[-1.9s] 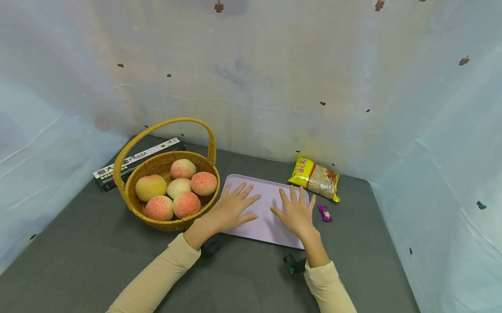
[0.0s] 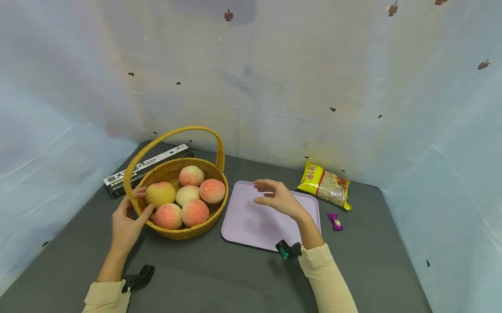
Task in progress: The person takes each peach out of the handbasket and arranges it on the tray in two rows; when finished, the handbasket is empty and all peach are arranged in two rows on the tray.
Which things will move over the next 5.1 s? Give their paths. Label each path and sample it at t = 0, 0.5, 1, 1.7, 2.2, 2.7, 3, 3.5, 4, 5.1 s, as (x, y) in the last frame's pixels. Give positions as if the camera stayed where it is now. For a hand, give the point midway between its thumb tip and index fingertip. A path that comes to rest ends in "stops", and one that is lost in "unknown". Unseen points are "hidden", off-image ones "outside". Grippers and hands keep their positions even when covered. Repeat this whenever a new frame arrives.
pink and cream peach: (212, 191) (212, 191) (212, 191) (211, 191) (211, 191) (211, 191) (211, 189) (223, 177) (246, 179) (248, 189)
right hand: (250, 192) (229, 182) (208, 182) (203, 186) (201, 190) (201, 191) (201, 189) (217, 174) (241, 176) (244, 187)

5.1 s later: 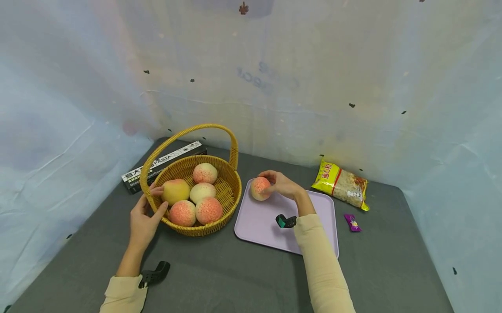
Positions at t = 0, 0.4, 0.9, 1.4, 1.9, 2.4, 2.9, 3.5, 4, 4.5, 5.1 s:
right hand: (257, 185) (258, 186) (259, 183) (251, 175) (227, 183) (204, 205) (202, 212) (201, 216) (201, 219) (202, 218) (202, 210)

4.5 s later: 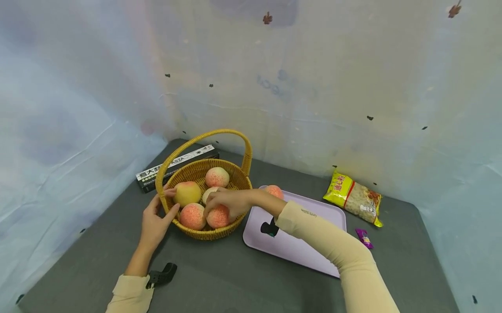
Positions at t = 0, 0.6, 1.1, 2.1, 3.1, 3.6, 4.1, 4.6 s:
pink and cream peach: (219, 216) (222, 213) (227, 211) (286, 204) (302, 205) stops
right hand: (213, 222) (214, 214) (221, 211) (284, 202) (299, 203) stops

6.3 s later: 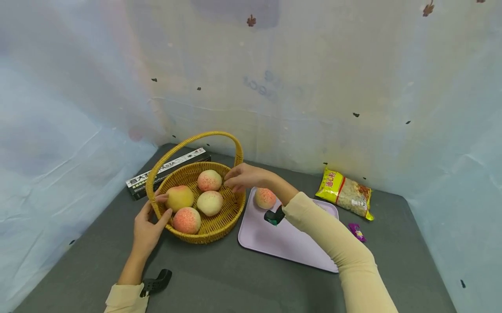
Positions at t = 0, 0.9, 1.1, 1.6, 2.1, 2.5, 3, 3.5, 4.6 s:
pink and cream peach: (210, 203) (210, 203) (210, 203) (209, 206) (211, 208) (211, 203) (222, 193) (263, 193) (334, 208)
right hand: (221, 182) (206, 193) (198, 194) (198, 199) (203, 206) (200, 203) (212, 193) (254, 192) (323, 205)

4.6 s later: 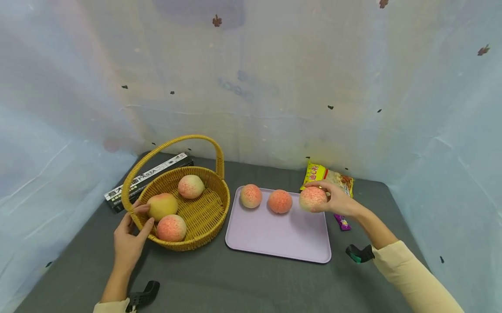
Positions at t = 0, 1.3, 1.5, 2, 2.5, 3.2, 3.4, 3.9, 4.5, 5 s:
right hand: (306, 198) (301, 206) (300, 206) (300, 206) (303, 198) (259, 189) (239, 190) (194, 188) (180, 185) (177, 187)

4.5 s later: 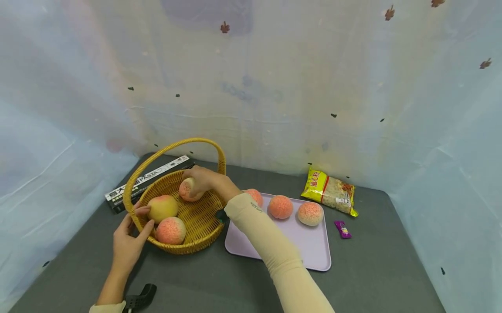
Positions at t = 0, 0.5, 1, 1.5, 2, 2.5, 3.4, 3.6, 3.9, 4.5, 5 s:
pink and cream peach: (191, 190) (191, 190) (190, 191) (192, 192) (192, 200) (188, 200) (217, 204) (229, 206) (245, 218) (252, 240) (250, 241)
right hand: (182, 187) (178, 189) (176, 193) (178, 192) (180, 200) (177, 196) (212, 200) (224, 202) (240, 215) (248, 237) (246, 238)

